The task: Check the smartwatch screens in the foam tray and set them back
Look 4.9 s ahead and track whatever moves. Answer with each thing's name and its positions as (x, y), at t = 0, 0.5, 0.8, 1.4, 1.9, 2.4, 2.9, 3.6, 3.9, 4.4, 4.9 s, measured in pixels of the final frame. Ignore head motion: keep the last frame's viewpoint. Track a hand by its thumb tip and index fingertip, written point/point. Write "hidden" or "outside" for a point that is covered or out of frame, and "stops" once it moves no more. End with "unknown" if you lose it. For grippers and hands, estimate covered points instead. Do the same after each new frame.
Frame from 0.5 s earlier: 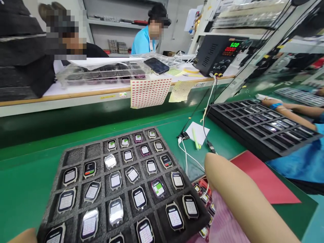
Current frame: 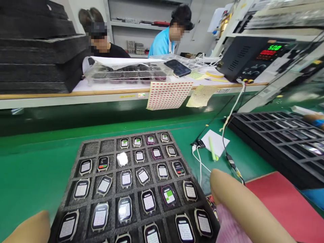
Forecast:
purple smartwatch: hidden (85, 162) (118, 152) (117, 150) (116, 150) (114, 148) (101, 147) (86, 143) (92, 145) stops
silver smartwatch: hidden (140, 135) (139, 139) (136, 142) (139, 145) (134, 146) (119, 142) (108, 142) stops
silver smartwatch: (86, 166) (86, 166) (86, 166) (86, 166) (86, 166) (86, 166) (86, 166) (86, 166) (86, 166) (83, 162) (81, 149)
silver smartwatch: (103, 163) (103, 163) (103, 163) (103, 163) (103, 163) (103, 163) (103, 163) (103, 163) (103, 163) (103, 158) (113, 141)

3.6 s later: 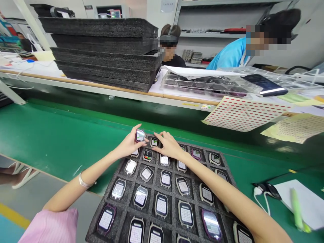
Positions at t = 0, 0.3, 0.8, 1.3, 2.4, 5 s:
silver smartwatch: (135, 152) (135, 152) (134, 150) (145, 140) (168, 141) hidden
silver smartwatch: (148, 155) (148, 155) (148, 154) (169, 144) (188, 149) hidden
left hand: (145, 141)/(143, 125) (143, 143)/(144, 136) (132, 154)/(135, 149) (144, 149)/(145, 136) (171, 148)/(176, 133) unknown
right hand: (154, 146)/(154, 135) (172, 145)/(169, 142) (146, 160)/(148, 154) (168, 148)/(166, 136) (190, 154)/(187, 136) unknown

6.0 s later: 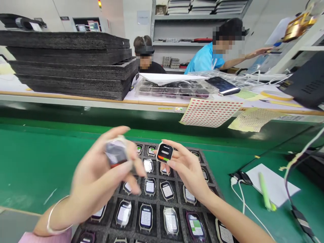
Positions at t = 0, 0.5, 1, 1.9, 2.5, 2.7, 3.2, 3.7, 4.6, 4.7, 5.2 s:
silver smartwatch: hidden (143, 156) (143, 158) (140, 159) (138, 157) (130, 158) (113, 155) hidden hidden hidden (117, 162)
silver smartwatch: (165, 153) (165, 153) (166, 156) (167, 159) (161, 158) (154, 158) (130, 160) (134, 165) (134, 165) (134, 165) hidden
silver smartwatch: (148, 165) (148, 165) (148, 165) (148, 165) (148, 165) (148, 165) (148, 165) (148, 165) (157, 153) (158, 149) (150, 150)
silver smartwatch: (165, 169) (165, 169) hidden hidden hidden hidden hidden (164, 167) (176, 146) (176, 149) (176, 152)
right hand: (167, 160)/(164, 141) (166, 158)/(164, 141) (169, 153)/(163, 145) (168, 154)/(163, 147) (160, 165)/(158, 146) (153, 169)/(150, 147) (131, 166)/(128, 156) (162, 168)/(159, 162) (170, 156)/(172, 137) (169, 157)/(172, 139) (177, 147)/(171, 140)

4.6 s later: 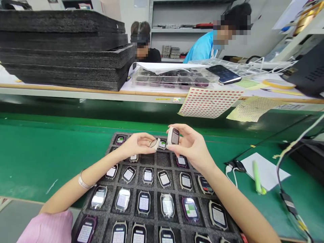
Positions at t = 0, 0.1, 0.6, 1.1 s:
silver smartwatch: (155, 144) (156, 139) (148, 141) (147, 142)
silver smartwatch: (174, 136) (174, 139) (174, 142) (172, 143)
left hand: (156, 152)/(156, 141) (155, 147)/(157, 135) (150, 152)/(154, 134) (151, 139)/(155, 133)
right hand: (168, 146)/(170, 127) (166, 146)/(170, 129) (175, 137)/(169, 130) (176, 141)/(170, 129)

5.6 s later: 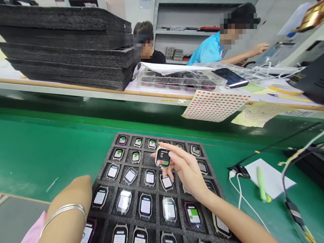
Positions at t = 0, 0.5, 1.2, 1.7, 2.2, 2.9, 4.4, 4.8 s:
purple smartwatch: hidden hidden hidden hidden hidden hidden (185, 165) (181, 157)
right hand: (169, 153)/(159, 144) (168, 153)/(158, 144) (170, 148)/(162, 139) (170, 149)/(163, 139) (165, 160)/(162, 137) (165, 161)/(161, 142) (206, 174)/(201, 163) (201, 170)/(203, 161)

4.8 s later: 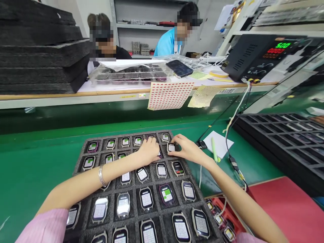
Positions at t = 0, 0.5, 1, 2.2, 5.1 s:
purple smartwatch: (148, 145) (135, 134) (116, 138) (113, 141) hidden
silver smartwatch: (172, 147) (150, 126) (138, 131) (142, 136) (134, 138)
left hand: (159, 157)/(157, 148) (139, 141)/(138, 131) (123, 145)/(125, 127) (116, 138)/(122, 128) unknown
right hand: (169, 151)/(170, 143) (150, 131)/(145, 118) (134, 137)/(136, 122) (139, 133)/(136, 126) (136, 144)/(132, 124)

